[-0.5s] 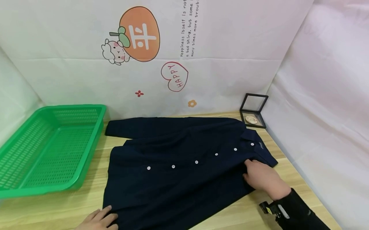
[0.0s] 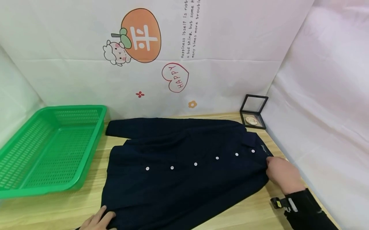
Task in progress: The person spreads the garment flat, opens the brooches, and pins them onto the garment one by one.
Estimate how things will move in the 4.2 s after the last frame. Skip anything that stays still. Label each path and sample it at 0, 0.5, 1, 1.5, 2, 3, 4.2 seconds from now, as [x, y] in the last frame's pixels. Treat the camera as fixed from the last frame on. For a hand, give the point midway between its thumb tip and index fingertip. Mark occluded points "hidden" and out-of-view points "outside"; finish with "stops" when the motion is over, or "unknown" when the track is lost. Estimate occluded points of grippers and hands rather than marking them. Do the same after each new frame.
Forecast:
right hand: [272, 168] [259, 149] [208, 130] [209, 134] [214, 130] [221, 132] [207, 126]

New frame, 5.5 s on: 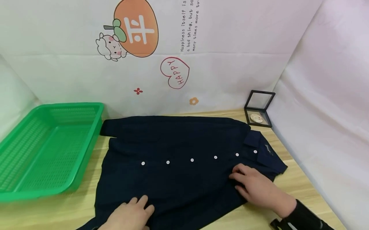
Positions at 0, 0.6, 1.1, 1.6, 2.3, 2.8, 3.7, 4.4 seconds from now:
right hand: [235, 184] [240, 166] [223, 181] [234, 164] [248, 166] [256, 162] [225, 186] [242, 172]

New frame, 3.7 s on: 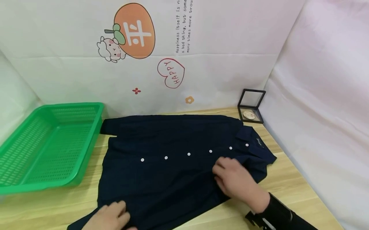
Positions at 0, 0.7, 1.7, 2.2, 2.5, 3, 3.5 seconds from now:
left hand: [133, 224] [122, 199] [144, 218] [137, 201] [139, 213] [137, 202] [125, 192]
right hand: [219, 176] [234, 163] [249, 164] unknown

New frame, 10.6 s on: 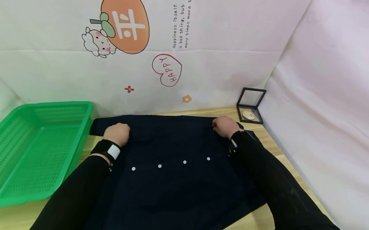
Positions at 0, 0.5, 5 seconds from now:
left hand: [129, 136] [129, 129] [125, 225]
right hand: [217, 128] [219, 128] [235, 188]

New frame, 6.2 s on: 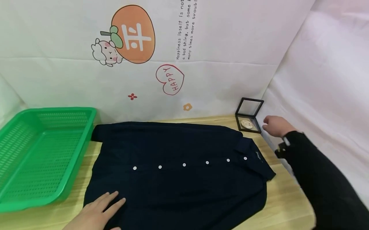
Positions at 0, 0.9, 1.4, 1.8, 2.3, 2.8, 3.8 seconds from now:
round badge brooch: [247, 124] [243, 116] [201, 133] [164, 176] [155, 179] [152, 179] [148, 176]
left hand: [128, 215] [140, 206] [162, 186] [166, 167] [161, 166] [158, 167] [152, 172]

